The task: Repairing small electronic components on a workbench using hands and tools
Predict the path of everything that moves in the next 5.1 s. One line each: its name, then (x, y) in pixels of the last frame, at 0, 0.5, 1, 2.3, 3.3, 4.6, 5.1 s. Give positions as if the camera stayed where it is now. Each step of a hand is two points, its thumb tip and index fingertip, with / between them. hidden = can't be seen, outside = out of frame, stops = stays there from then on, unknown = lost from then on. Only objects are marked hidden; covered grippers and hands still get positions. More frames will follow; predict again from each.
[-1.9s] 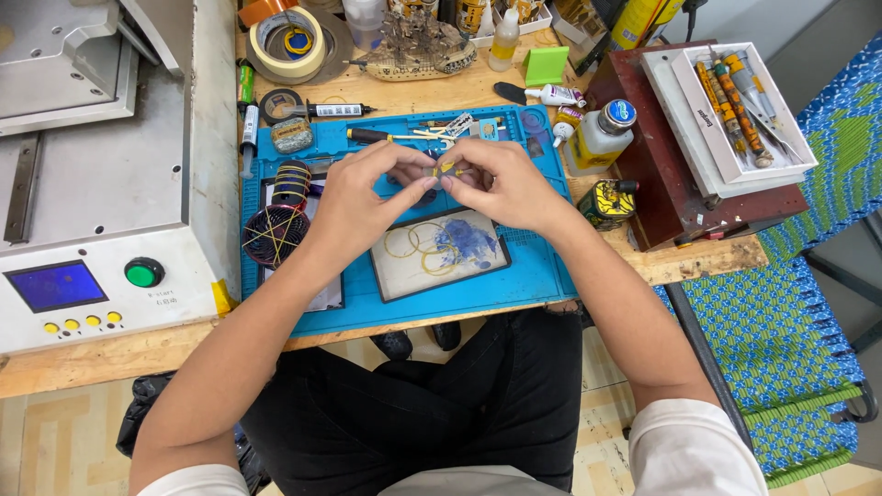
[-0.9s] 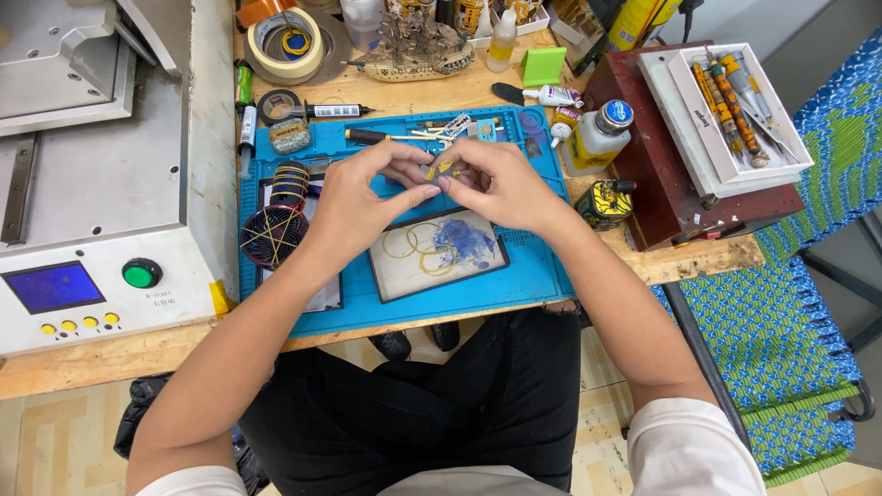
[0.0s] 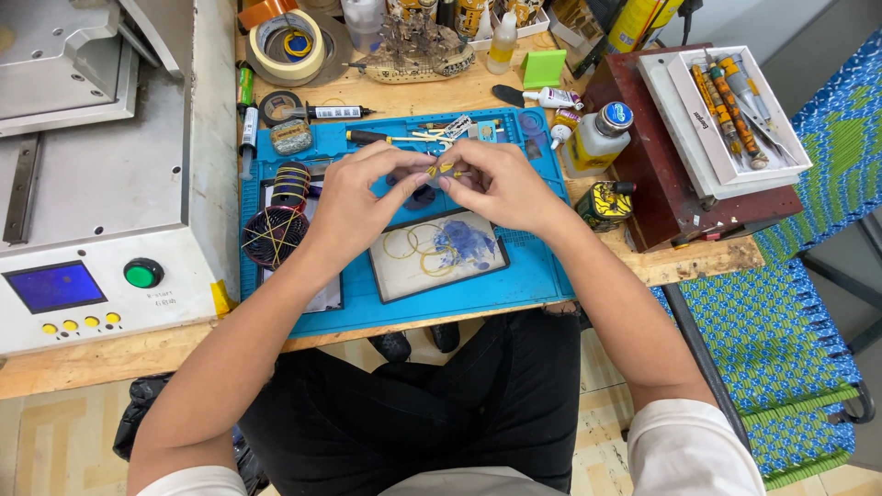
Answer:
left hand: (422, 174)/(431, 160) (418, 170)/(431, 160) (418, 170)/(430, 164) (426, 179)/(423, 175) (420, 177)/(419, 172) (420, 187)/(419, 182) (420, 187)/(427, 174)

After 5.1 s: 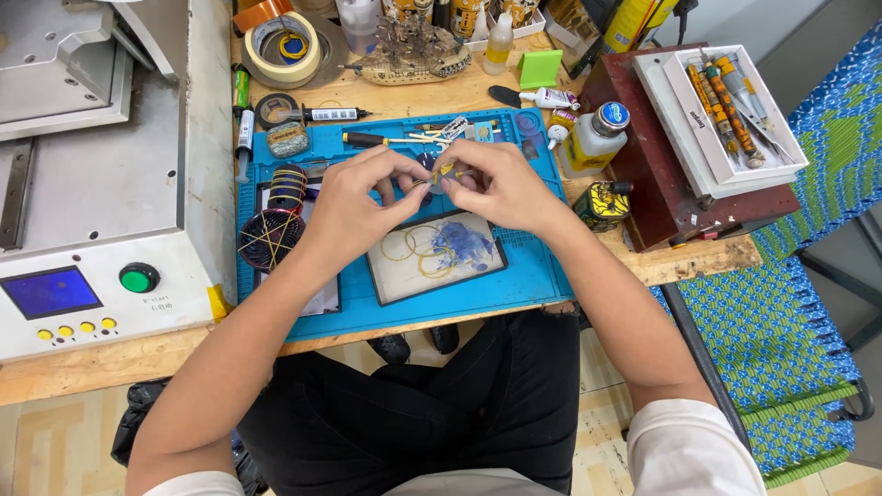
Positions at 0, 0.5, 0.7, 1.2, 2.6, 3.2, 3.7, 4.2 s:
small stack of translucent discs with yellow tabs: (441, 176) (438, 178) (439, 179) (437, 178) (439, 178) (443, 170) (443, 167) (445, 154)
left hand: (418, 189)/(424, 175) (415, 181)/(423, 171) (415, 178)/(422, 171) (414, 171)/(417, 167) (416, 174)/(417, 170) (418, 177)/(415, 162) (416, 179)/(419, 168) (399, 153)/(406, 152)
right hand: (444, 179)/(436, 172) (443, 185)/(437, 179) (443, 185)/(437, 180) (442, 184)/(434, 175) (443, 180)/(435, 174) (447, 176)/(438, 168) (451, 171)/(442, 163) (453, 163)/(443, 148)

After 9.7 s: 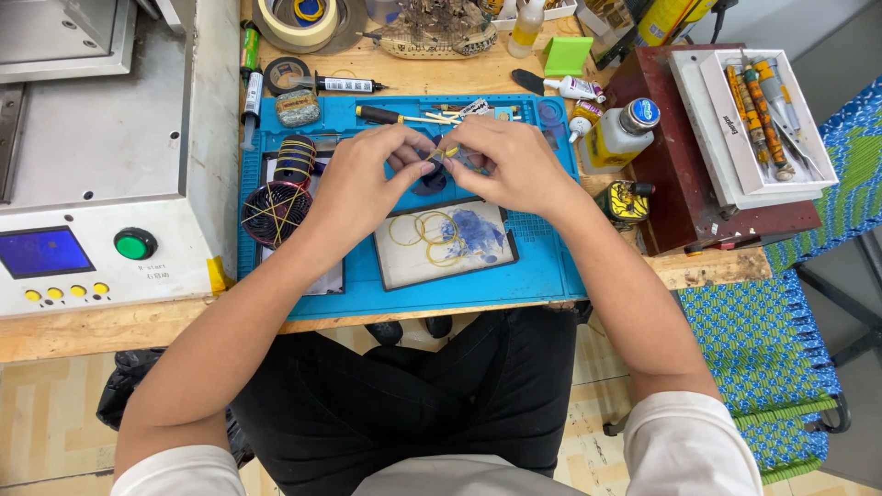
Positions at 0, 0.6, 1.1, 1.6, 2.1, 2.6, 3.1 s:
small stack of translucent discs with yellow tabs: (445, 154) (445, 155) (446, 158) (444, 155) (452, 149) (503, 86) (514, 96)
left hand: (426, 166)/(432, 153) (423, 153)/(426, 148) (426, 161)/(433, 150) (416, 153)/(421, 147) (409, 145)/(412, 140) (429, 162)/(432, 158) (438, 226)/(450, 200)
right hand: (446, 159)/(444, 153) (449, 163)/(446, 155) (449, 164)/(445, 158) (448, 160)/(442, 151) (454, 157)/(449, 149) (490, 94)/(494, 94) (504, 110)/(505, 103)

